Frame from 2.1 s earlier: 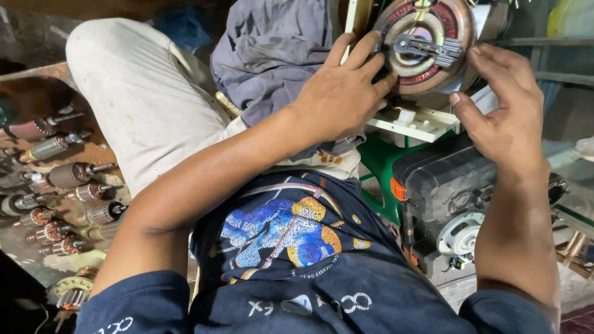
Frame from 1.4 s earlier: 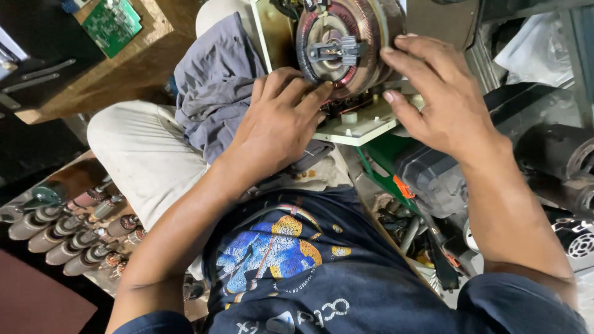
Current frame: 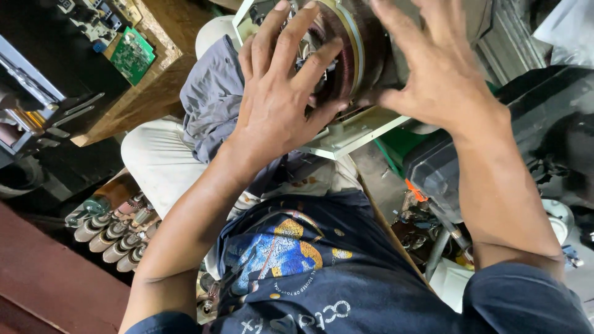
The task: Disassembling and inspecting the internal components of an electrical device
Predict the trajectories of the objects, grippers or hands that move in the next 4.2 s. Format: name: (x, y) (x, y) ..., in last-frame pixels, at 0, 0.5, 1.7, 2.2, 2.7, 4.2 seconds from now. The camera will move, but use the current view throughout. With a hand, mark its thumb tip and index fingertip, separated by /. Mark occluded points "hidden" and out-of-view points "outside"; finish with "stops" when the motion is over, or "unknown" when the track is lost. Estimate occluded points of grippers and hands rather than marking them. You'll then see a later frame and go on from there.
open cream metal voltage stabilizer with copper toroidal coil: (336, 65) (336, 63) (337, 63) (330, 65) (322, 69) (320, 59)
left hand: (345, 98)/(339, 42) (357, 110)/(326, 23) (358, 107)/(332, 19) (329, 82)/(306, 20) (282, 64)/(276, 34) (323, 118)/(335, 87)
right hand: (378, 91)/(371, 7) (387, 93)/(391, 37) (376, 84)/(381, 41) (372, 71)/(379, 51) (383, 60)/(361, 33) (359, 92)/(365, 38)

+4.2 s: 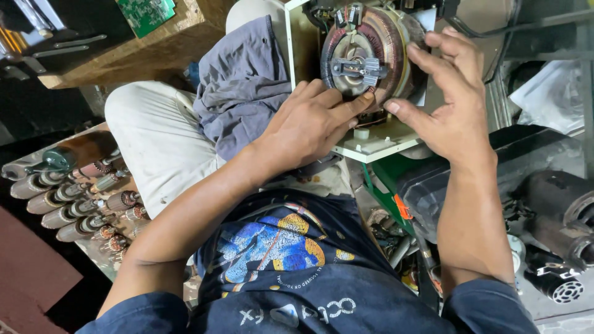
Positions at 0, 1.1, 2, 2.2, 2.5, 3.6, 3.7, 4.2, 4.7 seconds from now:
open cream metal voltage stabilizer with copper toroidal coil: (364, 65) (363, 66) (366, 64) (361, 64) (362, 63) (367, 70) (369, 70) (371, 72) (372, 76)
left hand: (350, 122)/(371, 94) (351, 126)/(358, 104) (349, 130)/(356, 109) (341, 122)/(364, 103) (343, 119)/(367, 93) (352, 102)/(358, 68) (366, 96)/(363, 52) (375, 101)/(389, 42) (386, 103)/(389, 73)
right hand: (389, 105)/(412, 57) (388, 93)/(407, 41) (397, 89)/(409, 50) (422, 89)/(408, 63) (427, 88)/(409, 71) (428, 82)/(421, 65) (414, 91)/(423, 42) (388, 114)/(413, 48) (410, 91)/(432, 74)

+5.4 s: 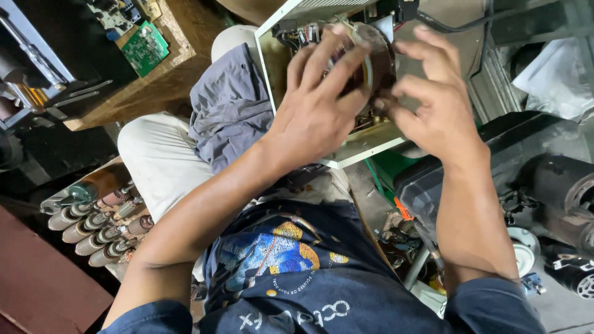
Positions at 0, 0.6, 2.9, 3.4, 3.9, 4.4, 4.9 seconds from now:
open cream metal voltage stabilizer with copper toroidal coil: (345, 76) (345, 77) (337, 77) (353, 75) (332, 80) (344, 66) (354, 49)
right hand: (381, 107)/(392, 91) (377, 111)/(387, 70) (378, 168)/(376, 151) (391, 162)/(391, 145) (344, 160)/(346, 150) (426, 95)/(414, 74) (377, 102)/(396, 41)

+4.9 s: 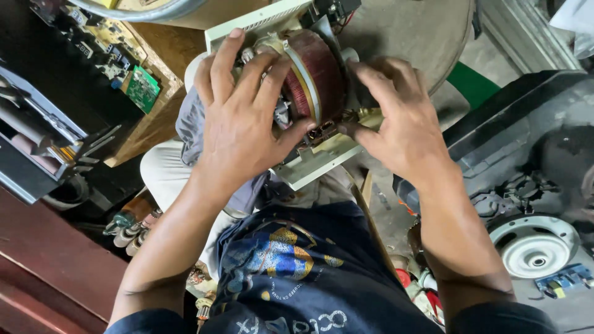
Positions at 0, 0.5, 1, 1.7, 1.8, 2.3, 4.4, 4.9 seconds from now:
open cream metal voltage stabilizer with copper toroidal coil: (304, 88) (309, 80) (309, 74) (310, 78) (309, 77) (298, 98) (299, 105) (340, 89)
left hand: (311, 118)/(286, 59) (315, 125)/(287, 59) (317, 121)/(302, 87) (308, 125)/(307, 104) (308, 127)/(308, 109) (238, 126)/(217, 128) unknown
right hand: (349, 129)/(351, 67) (360, 130)/(349, 91) (357, 130)/(347, 98) (357, 132)/(346, 99) (357, 133)/(347, 99) (348, 129)/(356, 119) (346, 184)/(335, 170) (397, 181)/(386, 162)

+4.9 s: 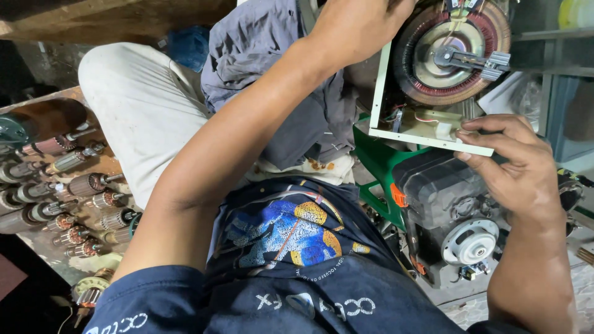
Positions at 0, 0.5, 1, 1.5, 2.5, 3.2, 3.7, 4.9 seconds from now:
open cream metal voltage stabilizer with copper toroidal coil: (445, 63) (452, 57) (448, 56) (452, 54) (442, 53) (445, 53) (439, 55) (424, 60)
right hand: (459, 158)/(461, 139) (465, 152)/(468, 131) (484, 85)/(510, 41) (498, 66)/(518, 25) (443, 76)/(449, 40) (413, 89)/(407, 63) (425, 63)/(406, 36) (455, 86)/(435, 72)

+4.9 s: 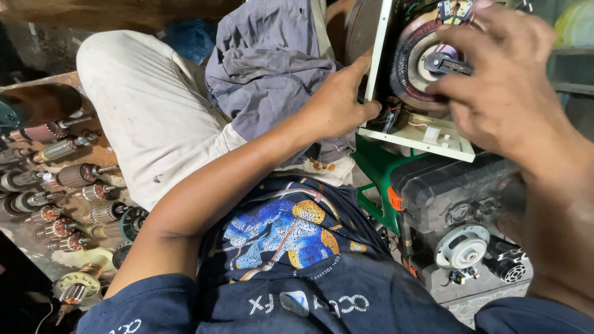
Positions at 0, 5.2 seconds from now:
open cream metal voltage stabilizer with copper toroidal coil: (432, 71) (474, 84)
left hand: (371, 109)/(380, 48) (521, 15)/(503, 12)

